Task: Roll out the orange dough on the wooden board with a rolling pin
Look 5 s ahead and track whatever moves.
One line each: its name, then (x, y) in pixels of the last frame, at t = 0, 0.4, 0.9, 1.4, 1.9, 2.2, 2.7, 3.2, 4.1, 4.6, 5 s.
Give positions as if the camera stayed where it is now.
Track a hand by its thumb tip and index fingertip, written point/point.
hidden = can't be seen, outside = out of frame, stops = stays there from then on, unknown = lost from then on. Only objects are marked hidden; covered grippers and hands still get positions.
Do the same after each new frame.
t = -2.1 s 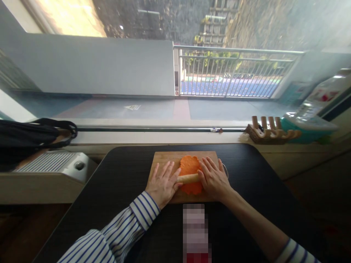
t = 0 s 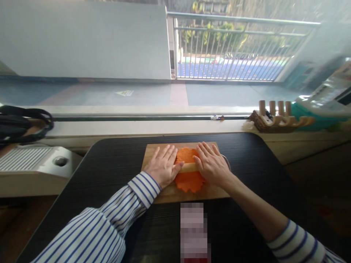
wooden rolling pin: (189, 167) (187, 173) (190, 174) (188, 159) (188, 161) (187, 155) (189, 161) (188, 157) (188, 152) (188, 154) (188, 165)
left hand: (182, 163)/(178, 150) (184, 174)/(179, 156) (184, 175)/(181, 157) (182, 145)/(179, 137) (185, 148)/(181, 139) (181, 137)/(178, 132) (182, 157)/(179, 147) (184, 148)/(179, 139) (183, 137)/(179, 134) (183, 141)/(179, 138) (180, 161)/(178, 154)
right hand: (196, 157)/(197, 147) (199, 170)/(199, 154) (198, 175)/(198, 157) (195, 146)/(196, 138) (195, 149)/(196, 140) (194, 138)/(194, 133) (197, 149)/(197, 142) (194, 147)/(194, 136) (193, 137)/(193, 132) (194, 141)/(193, 139) (196, 163)/(197, 149)

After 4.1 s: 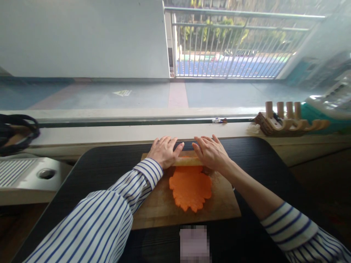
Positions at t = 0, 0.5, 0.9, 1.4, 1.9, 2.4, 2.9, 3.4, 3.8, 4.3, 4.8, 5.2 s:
wooden rolling pin: (188, 161) (188, 164) (188, 178) (189, 178) (187, 170) (188, 163) (189, 175) (190, 194) (193, 202) (190, 195) (191, 195) (191, 192)
left hand: (182, 145)/(177, 140) (182, 150)/(178, 145) (179, 175)/(177, 164) (180, 168)/(174, 156) (180, 155)/(176, 145) (179, 146)/(174, 139) (182, 165)/(175, 153) (180, 198)/(177, 180) (182, 208)/(181, 197) (190, 202)/(180, 174) (190, 204)/(181, 176) (185, 199)/(182, 183)
right hand: (194, 144)/(193, 138) (195, 150)/(193, 146) (197, 176)/(198, 158) (196, 176)/(199, 157) (194, 161)/(196, 147) (194, 149)/(194, 141) (196, 172)/(198, 156) (206, 202)/(199, 188) (213, 207)/(205, 200) (200, 187)/(198, 166) (202, 188)/(201, 167) (202, 179)/(201, 163)

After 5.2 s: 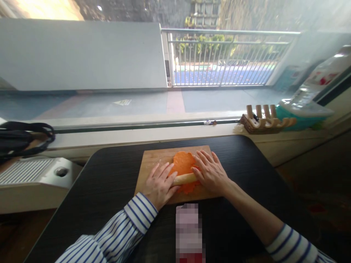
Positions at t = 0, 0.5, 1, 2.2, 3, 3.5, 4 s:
wooden rolling pin: (185, 179) (191, 177) (189, 174) (190, 167) (190, 165) (190, 179) (191, 170)
left hand: (179, 184)/(177, 173) (186, 182)/(185, 167) (186, 173)/(182, 158) (185, 160)/(181, 147) (185, 157)/(181, 145) (188, 177)/(186, 160) (188, 164)/(184, 150)
right hand: (194, 168)/(193, 156) (200, 168)/(198, 158) (199, 160)/(197, 150) (195, 148)/(195, 141) (195, 148)/(195, 142) (199, 180)/(201, 164) (196, 160)/(198, 149)

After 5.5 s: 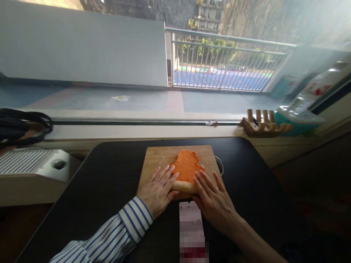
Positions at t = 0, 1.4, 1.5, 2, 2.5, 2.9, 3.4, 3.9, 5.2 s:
wooden rolling pin: (185, 187) (185, 191) (185, 191) (186, 189) (186, 174) (186, 179) (187, 178) (185, 171) (185, 169)
left hand: (177, 192)/(178, 174) (180, 209)/(177, 177) (180, 210)/(176, 178) (183, 201)/(177, 172) (185, 170)/(177, 155) (184, 183)/(177, 162) (184, 176)/(179, 159) (182, 160)/(179, 150) (178, 161)/(175, 152)
right hand: (196, 196)/(193, 181) (191, 208)/(196, 180) (191, 208)/(196, 181) (191, 199)/(197, 174) (193, 169)/(197, 154) (193, 181)/(195, 163) (193, 177)/(195, 161) (192, 170)/(192, 156) (193, 165)/(194, 153)

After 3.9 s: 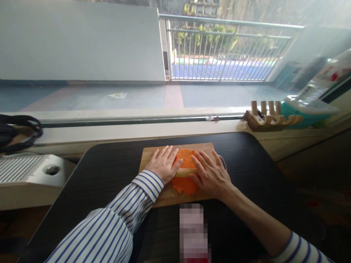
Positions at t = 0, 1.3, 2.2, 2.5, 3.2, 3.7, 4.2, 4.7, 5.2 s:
wooden rolling pin: (185, 172) (184, 170) (184, 166) (184, 159) (185, 160) (185, 163) (184, 158) (186, 159) (186, 155)
left hand: (181, 160)/(178, 149) (177, 162)/(173, 151) (177, 155)/(173, 146) (177, 142)/(173, 137) (177, 143)/(173, 139) (178, 149)/(174, 144) (175, 142)/(172, 139) (177, 150)/(174, 144) (177, 143)/(173, 139)
right hand: (192, 172)/(192, 156) (193, 166)/(194, 152) (193, 159)/(194, 148) (192, 143)/(193, 137) (191, 144)/(192, 137) (193, 151)/(194, 143) (194, 142)/(192, 139) (198, 149)/(193, 141) (197, 143)/(193, 136)

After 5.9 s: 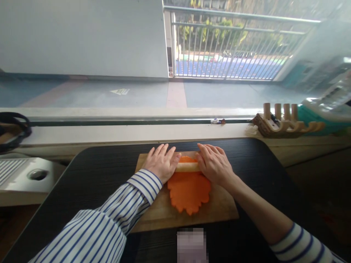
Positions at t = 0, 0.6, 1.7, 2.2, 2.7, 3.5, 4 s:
wooden rolling pin: (188, 167) (188, 157) (189, 167) (188, 161) (189, 166) (187, 160) (187, 156)
left hand: (179, 156)/(174, 148) (181, 140)/(175, 137) (180, 156)/(175, 148) (180, 146)/(176, 140) (180, 155)/(176, 148) (181, 142)/(176, 138) (182, 138)/(177, 138)
right hand: (199, 155)/(197, 145) (200, 141)/(198, 137) (199, 156)/(198, 147) (198, 147)/(197, 142) (200, 155)/(198, 148) (199, 144)/(196, 139) (199, 140)/(197, 139)

